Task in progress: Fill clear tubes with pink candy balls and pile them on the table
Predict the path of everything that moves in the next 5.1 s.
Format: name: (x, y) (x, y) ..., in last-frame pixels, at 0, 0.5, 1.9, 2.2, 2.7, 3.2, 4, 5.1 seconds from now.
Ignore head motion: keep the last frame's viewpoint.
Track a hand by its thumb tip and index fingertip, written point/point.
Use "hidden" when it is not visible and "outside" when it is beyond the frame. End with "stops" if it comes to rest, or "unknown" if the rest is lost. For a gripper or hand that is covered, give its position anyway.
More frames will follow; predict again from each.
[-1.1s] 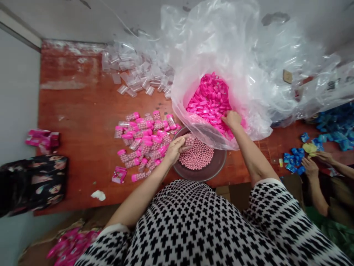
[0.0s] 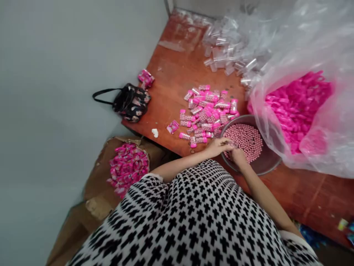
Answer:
clear tube of pink candy balls: (227, 145) (231, 144) (201, 131) (172, 131) (184, 137) (232, 151) (232, 145) (236, 147)
pink plastic tube cap: (261, 141) (247, 149) (247, 149) (246, 153) (245, 159) (245, 159) (258, 153) (244, 151)
left hand: (233, 147)/(234, 144) (232, 147)/(236, 143) (202, 134)/(204, 127) (173, 131)/(173, 129) (183, 134)/(185, 132) (232, 156)/(237, 150) (235, 150)/(240, 144) (241, 152)/(243, 148)
right hand: (230, 150)/(229, 150) (236, 145)/(237, 143) (234, 146)/(238, 142) (234, 150)/(240, 146) (233, 155)/(239, 152) (233, 156)/(237, 152) (254, 157)/(259, 146) (243, 154)/(242, 148)

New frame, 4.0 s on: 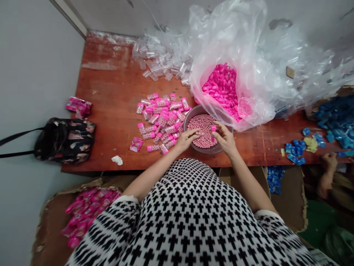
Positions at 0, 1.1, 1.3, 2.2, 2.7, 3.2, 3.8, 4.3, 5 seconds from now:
clear tube of pink candy balls: (195, 133) (198, 133) (198, 132) (195, 129) (199, 136) (204, 145) (199, 137) (207, 137) (170, 127)
pink plastic tube cap: (213, 129) (204, 132) (204, 130) (201, 126) (204, 133) (199, 153) (201, 133) (204, 136) (165, 129)
left hand: (199, 136)/(200, 130) (203, 134)/(204, 132) (203, 133)/(204, 130) (198, 129)/(199, 123) (200, 134)/(204, 129) (205, 128)/(210, 124) (173, 120)/(175, 119) (136, 159)/(135, 157) (123, 162)/(124, 160)
right hand: (212, 133)/(212, 124) (204, 135)/(202, 131) (205, 132)/(203, 129) (211, 128)/(211, 123) (206, 130)/(202, 132) (185, 146)/(178, 146) (207, 133)/(208, 131) (200, 138)/(203, 134) (164, 130)/(168, 125)

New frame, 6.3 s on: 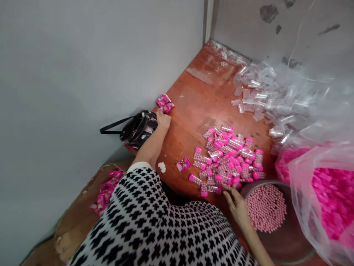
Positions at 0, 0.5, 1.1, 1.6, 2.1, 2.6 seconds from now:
left hand: (166, 118)/(166, 120) (174, 123)/(171, 124) (222, 177)/(224, 176) (215, 176)/(215, 175) (221, 179)/(220, 177) (256, 209)/(255, 200)
right hand: (225, 192)/(223, 189) (222, 199)/(219, 196) (226, 220)/(223, 215) (228, 223)/(224, 218) (235, 227)/(231, 223) (292, 250)/(283, 241)

